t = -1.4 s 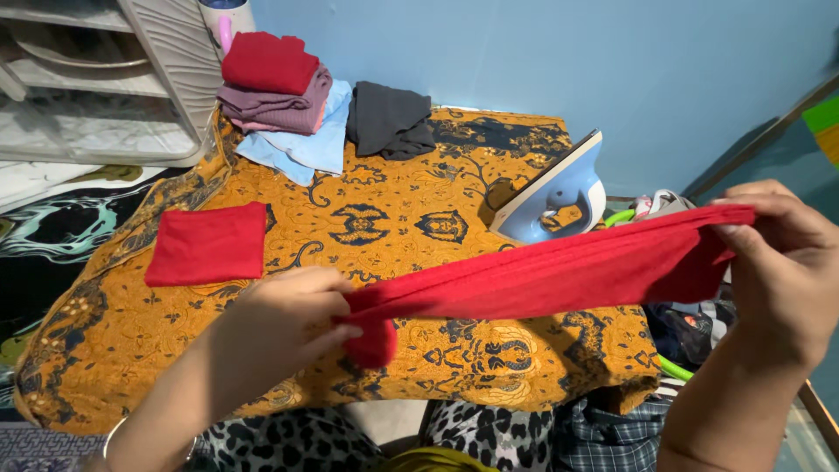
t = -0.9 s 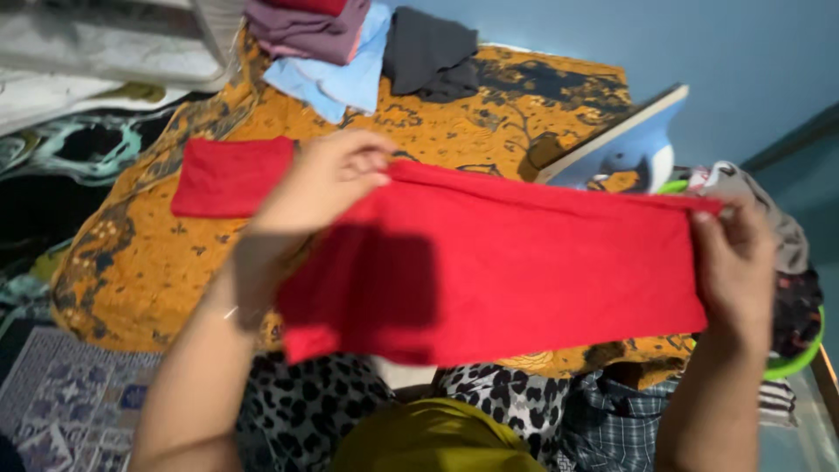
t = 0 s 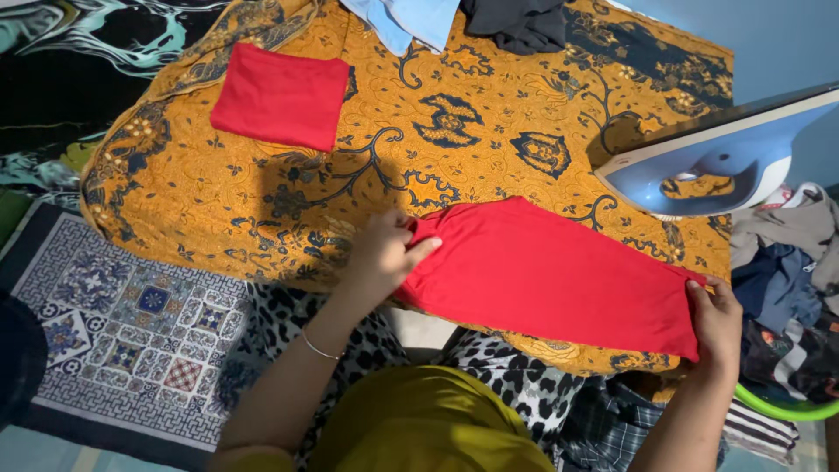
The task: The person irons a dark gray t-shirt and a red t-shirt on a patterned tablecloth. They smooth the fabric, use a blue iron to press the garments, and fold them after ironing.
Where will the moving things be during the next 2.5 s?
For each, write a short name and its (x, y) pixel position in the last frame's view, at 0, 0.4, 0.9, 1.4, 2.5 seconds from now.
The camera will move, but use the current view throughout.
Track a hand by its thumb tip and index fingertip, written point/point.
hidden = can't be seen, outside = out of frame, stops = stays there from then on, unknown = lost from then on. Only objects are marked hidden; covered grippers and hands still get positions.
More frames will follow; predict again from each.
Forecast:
long red garment: (544, 273) (545, 266) (518, 215) (516, 225) (520, 222)
left hand: (432, 245)/(405, 250) (416, 232)/(417, 202) (402, 188)/(402, 135) (516, 248)/(517, 207) (456, 231)/(446, 184)
right hand: (693, 283)/(694, 277) (699, 280)/(699, 276) (681, 249)/(685, 245) (530, 255)/(548, 222) (607, 271)/(648, 249)

